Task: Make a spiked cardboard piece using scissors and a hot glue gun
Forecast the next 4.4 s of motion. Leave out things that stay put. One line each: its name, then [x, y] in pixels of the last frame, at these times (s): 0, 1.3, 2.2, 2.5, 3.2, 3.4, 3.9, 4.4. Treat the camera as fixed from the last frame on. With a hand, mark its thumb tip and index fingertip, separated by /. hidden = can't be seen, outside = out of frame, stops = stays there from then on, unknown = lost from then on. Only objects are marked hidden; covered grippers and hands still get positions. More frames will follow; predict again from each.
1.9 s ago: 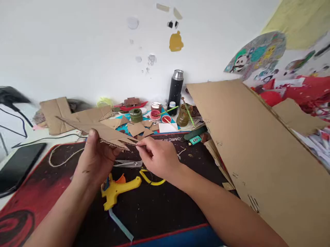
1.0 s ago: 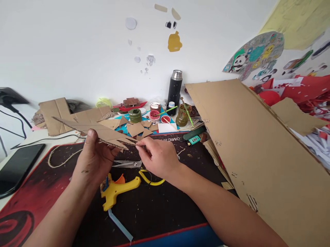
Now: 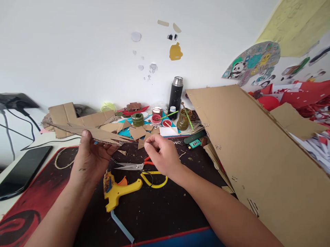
spiked cardboard piece: [92, 134] [72, 131] [83, 130] [88, 131] [97, 133] [98, 133] [95, 132] [91, 131]
left hand: [89, 127]/[100, 124] [63, 128]/[68, 114] [74, 133]/[91, 119] [79, 134]/[96, 118] [91, 140]/[107, 119] [93, 140]/[107, 118] [90, 139]/[106, 118] [86, 136]/[97, 113]
right hand: [145, 144]/[146, 147] [150, 137]/[156, 144] [133, 152]/[139, 160] [128, 154]/[140, 164] [133, 147]/[131, 170] [131, 153]/[131, 170] [130, 153]/[129, 169] [130, 156]/[129, 170]

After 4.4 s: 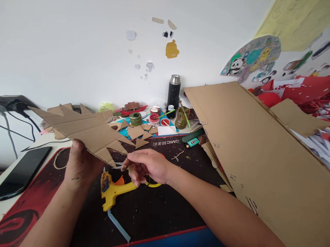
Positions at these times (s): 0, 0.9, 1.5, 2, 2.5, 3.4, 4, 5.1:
spiked cardboard piece: [84, 131] [85, 131] [84, 131] [68, 130] [75, 131] [78, 132] [79, 131] [83, 132]
left hand: [77, 136]/[92, 113] [79, 135]/[95, 116] [78, 136]/[92, 114] [51, 132]/[74, 123] [65, 130]/[73, 117] [69, 134]/[92, 119] [69, 133]/[94, 117] [74, 136]/[94, 118]
right hand: [126, 155]/[125, 170] [127, 147]/[125, 167] [126, 154]/[128, 167] [134, 141]/[133, 151] [132, 146]/[139, 148] [132, 152]/[137, 158] [128, 160]/[133, 162] [127, 161]/[131, 155]

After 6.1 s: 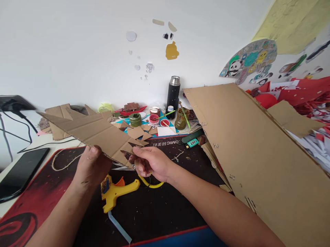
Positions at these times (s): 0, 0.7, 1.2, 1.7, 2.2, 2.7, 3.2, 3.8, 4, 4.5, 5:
spiked cardboard piece: [99, 134] [90, 133] [90, 133] [90, 132] [90, 132] [90, 133] [91, 132] [82, 130] [83, 130] [95, 132] [93, 133]
left hand: [99, 145]/[111, 127] [91, 142]/[103, 121] [92, 143]/[103, 122] [93, 142]/[104, 125] [92, 142]/[103, 122] [93, 142]/[103, 122] [93, 142]/[103, 124] [76, 138]/[87, 114] [78, 138]/[87, 114] [93, 141]/[104, 121] [94, 142]/[104, 121]

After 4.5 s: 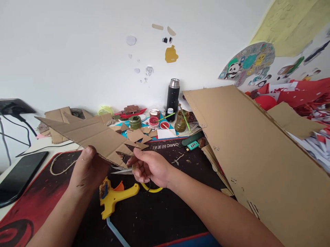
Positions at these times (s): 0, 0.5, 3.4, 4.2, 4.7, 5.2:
spiked cardboard piece: [94, 136] [92, 137] [80, 136] [74, 137] [83, 141] [92, 142]
right hand: [131, 146]/[130, 165] [129, 151]/[130, 167] [126, 154]/[120, 180] [124, 154]/[121, 170] [124, 160]/[129, 147] [130, 155]/[130, 147]

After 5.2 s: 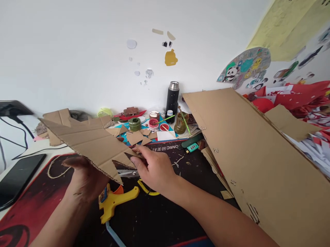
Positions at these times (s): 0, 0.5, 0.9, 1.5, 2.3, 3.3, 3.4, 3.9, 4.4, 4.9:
spiked cardboard piece: [92, 145] [102, 137] [86, 140] [88, 142] [87, 145] [79, 145] [81, 143] [82, 144] [87, 144] [88, 144]
right hand: [130, 158]/[130, 150] [127, 160]/[129, 172] [129, 156]/[127, 166] [128, 160]/[127, 163] [130, 155]/[131, 158] [130, 157]/[135, 165] [131, 154]/[135, 163] [133, 148]/[134, 157] [133, 146]/[135, 157] [132, 149]/[134, 158]

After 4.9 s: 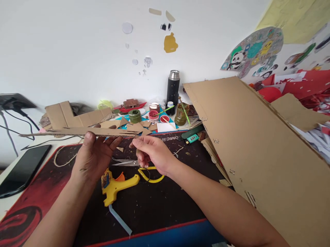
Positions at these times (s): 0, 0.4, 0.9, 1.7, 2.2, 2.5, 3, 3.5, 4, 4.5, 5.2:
spiked cardboard piece: [86, 132] [87, 132] [87, 132] [87, 132] [89, 132] [91, 132] [89, 132] [88, 132] [67, 131] [65, 129] [61, 130]
yellow hot glue gun: [115, 187] [115, 187] [115, 187] [115, 187] [115, 187] [115, 187] [115, 187] [115, 187] [113, 188] [115, 187] [141, 135]
left hand: [95, 131]/[102, 122] [94, 132]/[102, 126] [94, 131]/[102, 125] [93, 132]/[102, 123] [95, 132]/[104, 125] [95, 132]/[105, 122] [94, 131]/[104, 124] [92, 131]/[102, 122] [62, 127]/[87, 124] [58, 125]/[86, 123] [50, 124]/[80, 124]
right hand: [130, 139]/[133, 148] [132, 135]/[132, 148] [131, 136]/[132, 148] [132, 135]/[132, 148] [136, 132]/[135, 147] [135, 134]/[135, 146] [132, 136]/[135, 146] [130, 140]/[131, 148] [111, 204]/[117, 182] [116, 200]/[119, 181] [137, 135]/[138, 146]

